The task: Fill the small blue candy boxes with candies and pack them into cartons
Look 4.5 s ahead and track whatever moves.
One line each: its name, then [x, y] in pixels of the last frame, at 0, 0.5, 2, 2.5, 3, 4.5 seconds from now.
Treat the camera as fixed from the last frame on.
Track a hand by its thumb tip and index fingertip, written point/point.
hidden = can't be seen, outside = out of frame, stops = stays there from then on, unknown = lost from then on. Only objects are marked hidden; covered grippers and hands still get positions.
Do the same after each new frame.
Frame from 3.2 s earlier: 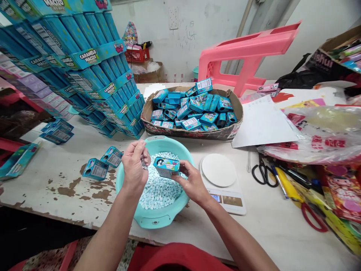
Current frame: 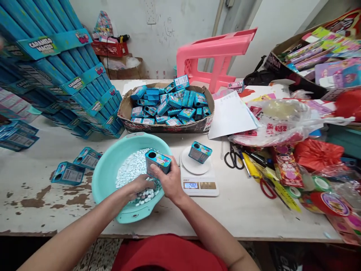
small blue candy box: [158, 163] [142, 169] [143, 169] [154, 160] [155, 160] [145, 170]
left hand: [157, 184]/[156, 179] [120, 147]/[121, 150] [131, 148]/[132, 152] [129, 151]/[129, 151] unknown
right hand: [153, 167]/[160, 159] [140, 175]/[142, 165] [140, 176]/[139, 167] [147, 167]/[151, 156] [151, 164]/[154, 155] [142, 175]/[141, 165]

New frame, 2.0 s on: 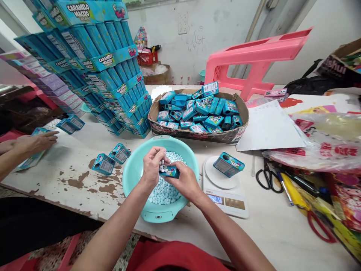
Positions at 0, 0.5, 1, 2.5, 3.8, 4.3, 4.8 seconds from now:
small blue candy box: [228, 165] [228, 165] [228, 165] [228, 165] [228, 165] [228, 165] [198, 163]
small blue candy box: [169, 172] [181, 165] [182, 164] [171, 173] [217, 215] [213, 231] [213, 231]
right hand: [168, 178]/[167, 169] [176, 171]/[180, 160] [179, 168]/[183, 160] [169, 178]/[170, 167] [215, 227]/[218, 208] [237, 195]/[244, 182] [206, 170]/[205, 160]

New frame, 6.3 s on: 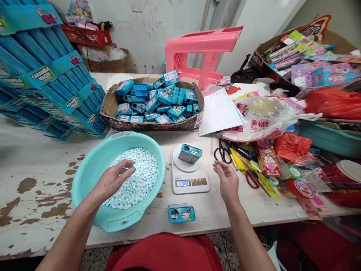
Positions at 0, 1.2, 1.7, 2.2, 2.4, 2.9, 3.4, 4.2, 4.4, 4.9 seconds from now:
small blue candy box: [190, 154] [74, 132] [57, 164] [41, 193] stops
small blue candy box: [181, 213] [182, 213] [198, 155] [196, 154] [196, 154] [188, 151] [133, 174] [133, 171] [133, 172] [186, 158]
left hand: [135, 169]/[136, 165] [79, 129]/[59, 116] [68, 170]/[64, 165] [142, 195]/[142, 188] [140, 187]/[139, 188] [120, 162]/[120, 168] [104, 147]/[109, 156] [105, 145]/[111, 156] [105, 146]/[111, 156] [120, 157]/[119, 159]
right hand: [217, 167]/[218, 162] [184, 225]/[183, 208] [195, 157]/[200, 150] [225, 171]/[226, 168] [219, 167]/[220, 162] [185, 156]/[191, 146] [128, 182]/[130, 169] [127, 182]/[130, 168] [128, 181]/[130, 168] [185, 160]/[189, 151]

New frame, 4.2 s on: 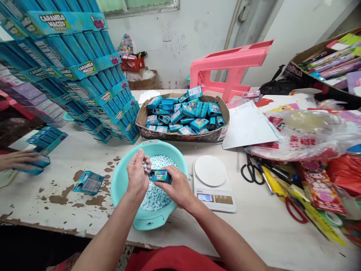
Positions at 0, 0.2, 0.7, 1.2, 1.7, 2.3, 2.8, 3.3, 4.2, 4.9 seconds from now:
small blue candy box: [160, 176] [160, 176] [211, 170] [215, 166] [215, 166] [215, 166] [215, 166] [215, 166] [215, 166] [130, 140]
small blue candy box: hidden hidden hidden hidden [166, 125] [192, 227] [198, 225] [207, 219] [231, 228] [219, 230]
left hand: [144, 150]/[146, 159] [144, 151]/[146, 160] [151, 161]/[148, 163] [170, 118]/[171, 119] [161, 130]/[158, 119] [167, 174]/[167, 169] [162, 204]/[168, 204] [170, 172]/[167, 170] [177, 161]/[178, 158] [132, 142]/[126, 128]
right hand: [156, 185]/[159, 173] [156, 184]/[159, 173] [211, 172]/[215, 163] [230, 176]/[237, 167] [238, 180]/[244, 171] [190, 239]/[190, 224] [195, 234]/[196, 219] [204, 225]/[203, 211] [226, 235]/[226, 220] [216, 231]/[215, 221]

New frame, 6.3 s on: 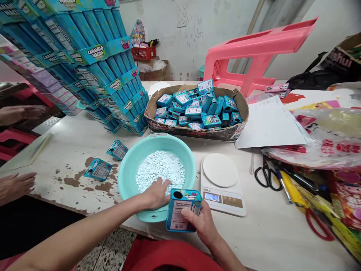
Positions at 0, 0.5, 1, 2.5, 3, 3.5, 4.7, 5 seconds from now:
small blue candy box: [184, 210] [201, 187] [171, 171] [167, 174] [182, 156] [173, 157] [164, 174] [163, 172]
right hand: [183, 209]/[182, 201] [199, 187]/[203, 177] [165, 177]/[171, 167] [157, 179]/[161, 167] [177, 158]/[183, 149] [169, 160]/[174, 151] [156, 177]/[160, 166] [156, 176]/[160, 165]

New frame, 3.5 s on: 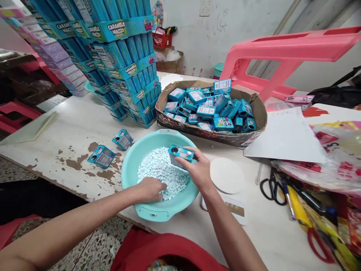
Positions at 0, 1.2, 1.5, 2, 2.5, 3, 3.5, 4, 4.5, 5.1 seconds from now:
small blue candy box: [182, 157] [171, 172] [170, 171] [171, 168] [235, 175] [235, 174] [235, 174] [235, 174] [234, 173] [172, 170]
small blue candy box: hidden hidden hidden hidden hidden hidden [203, 176] [208, 223] [206, 226] [206, 226]
left hand: [159, 195]/[161, 194] [162, 145]/[160, 148] [164, 144]/[163, 148] [158, 141]/[159, 145] [179, 127]/[178, 127] [207, 111]/[209, 102] [203, 183]/[212, 159] [163, 191]/[159, 183] [164, 159]/[162, 166] [162, 138]/[161, 152]
right hand: [179, 160]/[185, 150] [165, 175]/[170, 164] [165, 175]/[170, 163] [168, 176]/[174, 163] [238, 176]/[244, 169] [286, 204]/[291, 201] [242, 214]/[252, 194] [210, 239]/[214, 224] [238, 173]/[247, 166] [169, 178]/[173, 165]

